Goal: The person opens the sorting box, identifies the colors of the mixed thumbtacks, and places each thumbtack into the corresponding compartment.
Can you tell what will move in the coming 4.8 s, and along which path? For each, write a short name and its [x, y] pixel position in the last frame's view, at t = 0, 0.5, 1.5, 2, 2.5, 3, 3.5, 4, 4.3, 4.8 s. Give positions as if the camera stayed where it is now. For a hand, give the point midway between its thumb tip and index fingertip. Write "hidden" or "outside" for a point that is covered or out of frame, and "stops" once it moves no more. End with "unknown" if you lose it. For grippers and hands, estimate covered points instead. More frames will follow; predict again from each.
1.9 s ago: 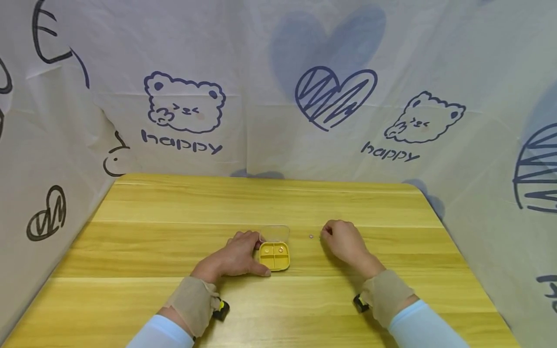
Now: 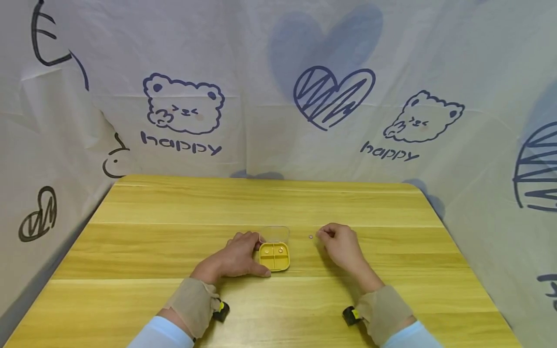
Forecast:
green thumbtack: [316, 234] [310, 233] [310, 230] [312, 233] [311, 232] [310, 232] [290, 240] hidden hidden hidden

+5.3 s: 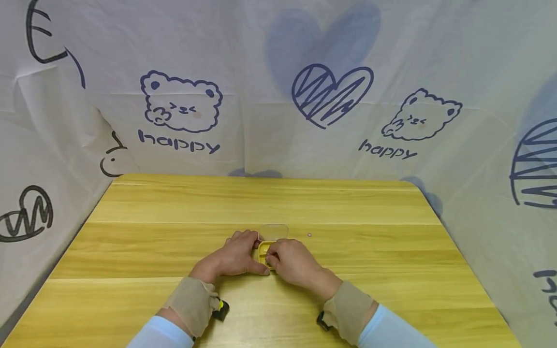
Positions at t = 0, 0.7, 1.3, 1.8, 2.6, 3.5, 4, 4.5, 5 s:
right hand: [266, 254] [288, 236] [308, 227] [307, 230] [309, 225] [308, 223] [306, 225] [308, 226] [310, 229]

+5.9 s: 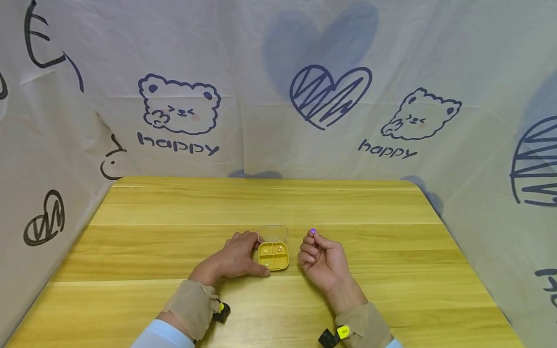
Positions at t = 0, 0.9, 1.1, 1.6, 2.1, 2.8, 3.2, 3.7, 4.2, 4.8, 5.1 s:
purple thumbtack: [312, 232] [302, 234] [295, 238] hidden hidden [281, 263] [281, 263] [281, 263] [281, 263] hidden hidden
clear hinged lid of yellow sorting box: [273, 233] [273, 233] [273, 233] [273, 233] [273, 233] [273, 233] [273, 233] [273, 234] [273, 239] [274, 251] [273, 254]
right hand: [310, 230] [301, 232] [293, 235] [284, 250] [279, 256] [291, 233] [288, 222] [284, 227] [282, 231] [277, 244] [275, 248]

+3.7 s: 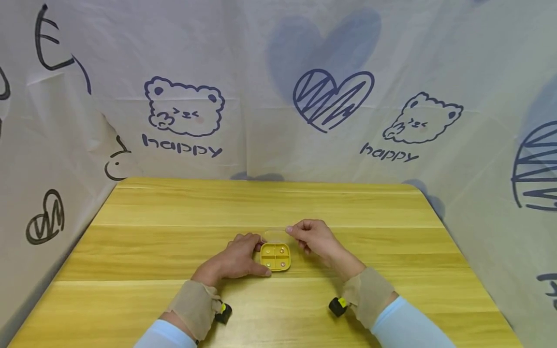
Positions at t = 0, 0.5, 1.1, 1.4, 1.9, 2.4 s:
clear hinged lid of yellow sorting box: [275, 236] [275, 241] [276, 253] stops
right hand: [287, 228] [284, 233] [279, 245] [277, 250] stops

